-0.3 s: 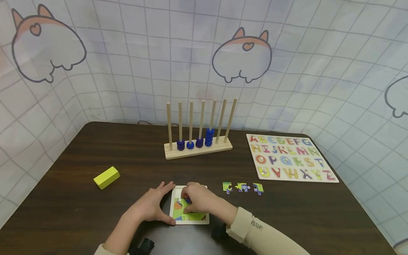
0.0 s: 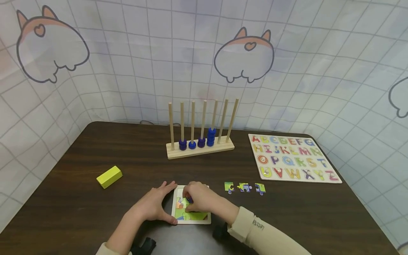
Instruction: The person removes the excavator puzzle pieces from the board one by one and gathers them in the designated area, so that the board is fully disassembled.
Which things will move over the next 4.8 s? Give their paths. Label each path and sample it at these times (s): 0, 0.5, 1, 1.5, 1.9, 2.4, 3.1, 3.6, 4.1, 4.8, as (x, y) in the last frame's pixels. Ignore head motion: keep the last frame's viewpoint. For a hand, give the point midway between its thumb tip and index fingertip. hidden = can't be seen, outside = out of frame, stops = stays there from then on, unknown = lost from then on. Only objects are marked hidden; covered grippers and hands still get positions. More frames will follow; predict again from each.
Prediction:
green and orange jigsaw piece with excavator bucket: (180, 203) (181, 203) (181, 203) (183, 202) (186, 203) (204, 200) (224, 199) (230, 201) stops
right hand: (185, 202) (185, 202) (185, 201) (185, 200) (190, 201) (206, 199) (225, 198) (231, 199) stops

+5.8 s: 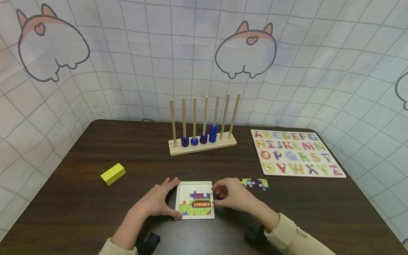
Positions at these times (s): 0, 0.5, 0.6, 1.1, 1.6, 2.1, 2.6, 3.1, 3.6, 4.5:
purple jigsaw piece with excavator body: (195, 198) (195, 198) (195, 198) (195, 198) (195, 198) (195, 198) (195, 197) (195, 197) (196, 196) (204, 194)
right hand: (212, 195) (201, 194) (199, 194) (195, 194) (194, 195) (194, 196) (194, 195) (195, 195) (195, 195) (203, 192)

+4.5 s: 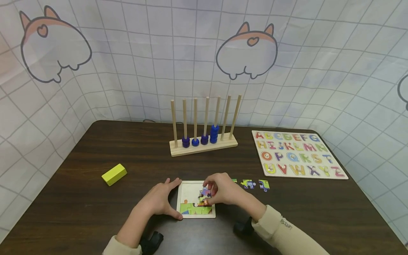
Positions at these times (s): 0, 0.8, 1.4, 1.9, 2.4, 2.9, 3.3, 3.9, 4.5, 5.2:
purple jigsaw piece with excavator body: (205, 195) (224, 192) (239, 192) (249, 194) stops
right hand: (204, 193) (222, 190) (239, 192) (247, 193) (249, 194) (249, 194) (249, 195) (249, 192) (240, 193) (224, 194)

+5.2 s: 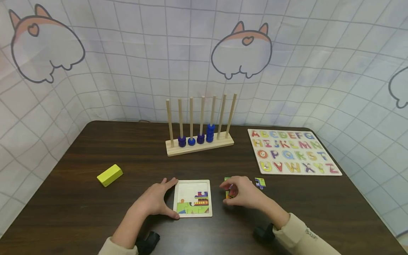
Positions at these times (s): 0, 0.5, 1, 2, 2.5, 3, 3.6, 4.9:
jigsaw piece with excavator rear and track: (203, 197) (203, 197) (203, 197) (203, 197) (202, 196) (203, 196) (204, 196) (229, 194)
right hand: (221, 193) (211, 193) (204, 193) (202, 196) (202, 195) (201, 195) (202, 194) (229, 191)

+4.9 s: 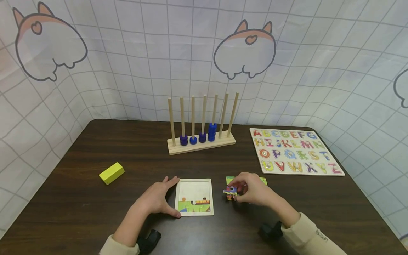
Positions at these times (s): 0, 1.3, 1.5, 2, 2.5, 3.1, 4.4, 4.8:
jigsaw piece with excavator rear and track: (231, 193) (260, 194) (262, 194) stops
right hand: (230, 190) (259, 192) (261, 191) (263, 192) (262, 192) (261, 192) (226, 193) (215, 193)

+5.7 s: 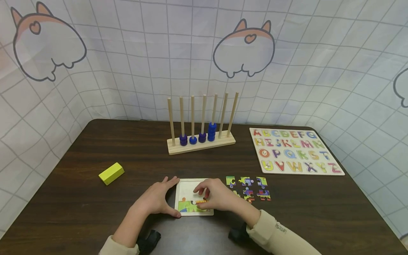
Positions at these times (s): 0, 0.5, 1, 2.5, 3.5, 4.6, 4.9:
green corner jigsaw piece with blue patch: (184, 207) (184, 207) (184, 207) (183, 206) (185, 206) (209, 206) (218, 208)
right hand: (196, 197) (189, 200) (186, 203) (186, 203) (187, 202) (210, 202) (218, 205)

